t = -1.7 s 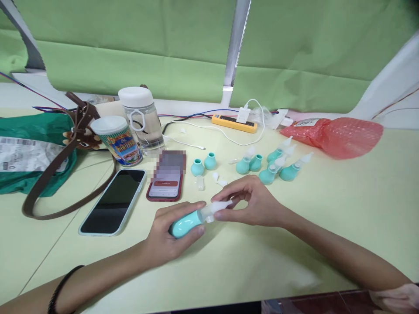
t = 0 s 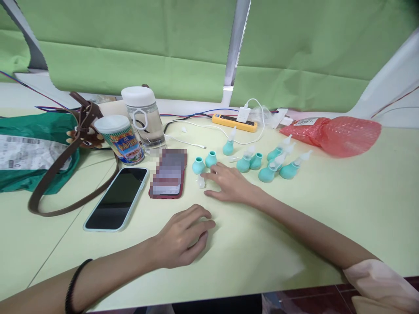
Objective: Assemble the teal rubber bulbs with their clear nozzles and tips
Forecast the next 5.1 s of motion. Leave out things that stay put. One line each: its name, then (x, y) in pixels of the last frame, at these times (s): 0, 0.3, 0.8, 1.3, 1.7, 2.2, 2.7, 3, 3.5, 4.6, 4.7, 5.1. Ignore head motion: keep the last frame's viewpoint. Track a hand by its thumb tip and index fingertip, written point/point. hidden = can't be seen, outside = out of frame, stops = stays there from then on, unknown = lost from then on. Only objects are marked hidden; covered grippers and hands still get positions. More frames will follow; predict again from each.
clear plastic nozzle: (202, 182) (202, 182) (196, 186) (208, 204) (203, 209) (205, 206) (205, 206) (204, 205) (203, 206) (202, 206) (202, 206) (203, 210)
small white valve cap: hidden hidden hidden hidden hidden hidden (208, 200) (207, 201) (206, 202) (206, 204) (206, 205) (205, 209)
teal bulb with clear nozzle: (244, 164) (244, 164) (244, 164) (244, 164) (242, 159) (241, 154) stops
left hand: (204, 233)/(217, 228) (204, 231)/(216, 227) (204, 231)/(214, 228) (203, 212)/(207, 199) (202, 212)/(206, 204) (204, 210)/(206, 200) (206, 212)/(206, 203) (206, 210)/(205, 205) (205, 211)/(205, 206) (204, 215)/(204, 203) (204, 214)/(204, 202) (204, 216)/(207, 207)
right hand: (208, 189)/(203, 176) (202, 191)/(208, 190) (194, 193)/(190, 180) (208, 208)/(210, 203) (227, 173)/(222, 173) (226, 176)/(224, 179) (211, 204)/(209, 198) (212, 205)/(206, 201) (212, 205)/(204, 203) (210, 202)/(209, 195) (208, 199)/(205, 201) (208, 207)/(205, 218)

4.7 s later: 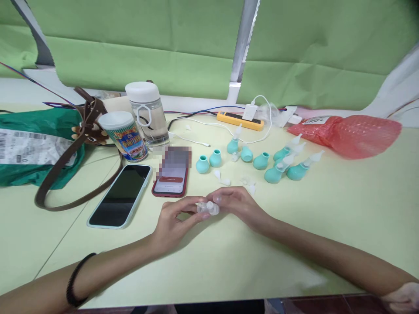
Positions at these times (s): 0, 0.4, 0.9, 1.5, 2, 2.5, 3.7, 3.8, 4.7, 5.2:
teal rubber bulb: (215, 159) (215, 159) (215, 159) (215, 159) (231, 180) (228, 213) (229, 219) (226, 216) (194, 222) (193, 223)
clear plastic nozzle: (208, 208) (208, 212) (210, 217) (206, 205) (200, 199) (208, 207) (208, 217) (206, 203) (208, 201) (213, 209)
small white valve cap: (210, 206) (210, 210) (210, 207) (210, 205) (208, 205) (206, 205) (212, 216) (207, 205) (208, 207) (209, 208)
left hand: (208, 215)/(208, 203) (208, 218)/(211, 208) (210, 223)/(214, 212) (208, 212)/(208, 202) (202, 205)/(199, 197) (208, 212)/(208, 205) (211, 226)/(219, 213) (210, 215)/(215, 206) (205, 203)/(205, 199) (213, 219)/(210, 214)
right hand: (213, 200)/(209, 202) (212, 208)/(209, 220) (210, 209)/(208, 224) (220, 165)/(223, 147) (226, 184)/(228, 172) (222, 216)/(220, 211) (227, 243)/(222, 231) (220, 240)/(217, 223) (240, 182)/(236, 175) (245, 176)/(240, 170)

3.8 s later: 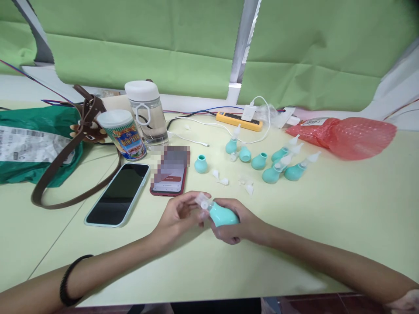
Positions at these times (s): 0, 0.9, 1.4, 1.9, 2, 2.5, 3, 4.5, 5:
teal rubber bulb: (223, 215) (192, 221) (191, 221) (190, 222) (190, 223) (189, 221) (190, 221) (224, 153) (220, 156)
clear plastic nozzle: (204, 202) (206, 200) (210, 208) (211, 211) (211, 210) (209, 209) (210, 211) (229, 142) (222, 145)
translucent white tip: hidden hidden hidden hidden hidden (218, 203) (222, 207) hidden (225, 138)
left hand: (208, 214)/(212, 205) (202, 202)/(203, 198) (210, 218)/(207, 213) (210, 218)/(208, 215) (210, 218)/(208, 214) (209, 216)/(210, 215) (212, 217)/(213, 216) (210, 219)/(206, 192) (208, 219)/(210, 213)
right hand: (217, 238)/(214, 222) (238, 182)/(234, 175) (243, 176)/(239, 170) (225, 187)/(217, 182) (228, 187)/(218, 179) (227, 206)/(225, 199) (226, 213)/(216, 208) (231, 130)/(232, 141) (229, 154)/(224, 154)

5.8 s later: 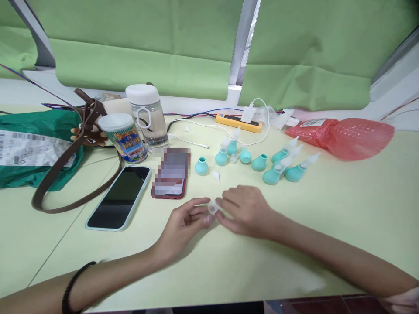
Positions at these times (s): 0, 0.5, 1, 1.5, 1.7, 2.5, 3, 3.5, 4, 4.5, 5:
teal rubber bulb: (202, 167) (202, 167) (202, 167) (202, 167) (202, 167) (202, 167) (202, 167) (202, 167) (202, 167) (213, 168) (228, 202)
clear plastic nozzle: (213, 207) (205, 210) (206, 215) (207, 217) (206, 216) (205, 214) (204, 213) (202, 213) (203, 205) (199, 201) (203, 204)
small white valve cap: hidden hidden (221, 197) (211, 213) (210, 212) (207, 210) (206, 209) (204, 208) (202, 206) (201, 203) (199, 201)
left hand: (212, 218)/(211, 202) (211, 216)/(210, 207) (213, 220)/(209, 210) (214, 223)/(210, 214) (214, 222)/(210, 213) (211, 220)/(207, 213) (210, 219)/(205, 212) (208, 214)/(202, 208) (205, 208)/(204, 196) (201, 205)/(201, 196) (205, 208)/(206, 203)
right hand: (220, 205)/(221, 204) (223, 195)/(218, 186) (222, 197)/(220, 198) (217, 215)/(211, 216) (218, 215)/(211, 214) (211, 224)/(208, 210) (209, 222)/(207, 212) (210, 223)/(204, 206) (224, 173)/(221, 159) (209, 178)/(212, 166) (230, 212)/(224, 198)

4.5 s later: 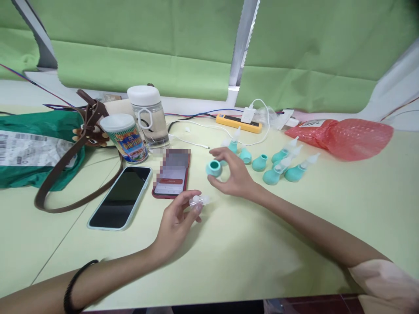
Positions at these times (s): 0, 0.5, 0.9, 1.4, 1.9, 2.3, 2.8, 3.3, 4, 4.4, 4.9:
teal rubber bulb: (214, 168) (228, 202) (226, 213) (228, 209) (226, 213) (229, 213) (224, 214) (189, 226) (191, 228) stops
clear plastic nozzle: (200, 201) (203, 205) (202, 207) (204, 210) (205, 219) (208, 223) (201, 209) (202, 202) (206, 205) (211, 214) (212, 220)
translucent white tip: (249, 191) (249, 191) (249, 191) (249, 191) (249, 191) (249, 191) (249, 191) (249, 191) (248, 193) (219, 207) (221, 215)
small white valve cap: (202, 203) (200, 201) (201, 202) (203, 208) (208, 216) (209, 227) (201, 211) (203, 204) (205, 208) (209, 217) (211, 223)
left hand: (202, 205)/(202, 196) (206, 208)/(207, 203) (207, 209)/(208, 206) (210, 217)/(210, 207) (209, 227)/(217, 214) (210, 230)/(220, 221) (207, 218)/(211, 207) (200, 200)/(206, 205) (210, 214)/(210, 207) (216, 227)/(216, 220) (217, 229)/(221, 225)
right hand: (210, 178)/(212, 166) (231, 211)/(225, 198) (224, 216)/(220, 208) (221, 217)/(220, 209) (219, 233)/(219, 219) (224, 227)/(220, 221) (214, 233)/(216, 212) (245, 165)/(238, 160) (250, 194)/(246, 198) (225, 211)/(220, 206) (228, 218)/(220, 212)

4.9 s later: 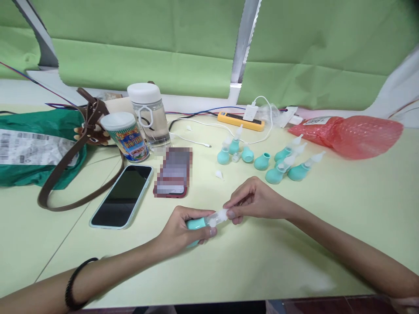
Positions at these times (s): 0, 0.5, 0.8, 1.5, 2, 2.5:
teal rubber bulb: (195, 229) (195, 227) (195, 226) (207, 162) stops
clear plastic nozzle: (213, 220) (212, 217) (211, 220) (210, 151) stops
translucent white tip: (223, 215) (221, 211) (221, 215) (212, 142) stops
left hand: (218, 229)/(223, 224) (217, 227)/(223, 219) (218, 230)/(225, 221) (204, 211)/(211, 200) (208, 217)/(214, 212) (210, 217)/(215, 218)
right hand: (230, 218)/(222, 211) (227, 217)/(221, 211) (226, 224)/(222, 218) (211, 143)/(214, 148) (237, 147)/(234, 150) unknown

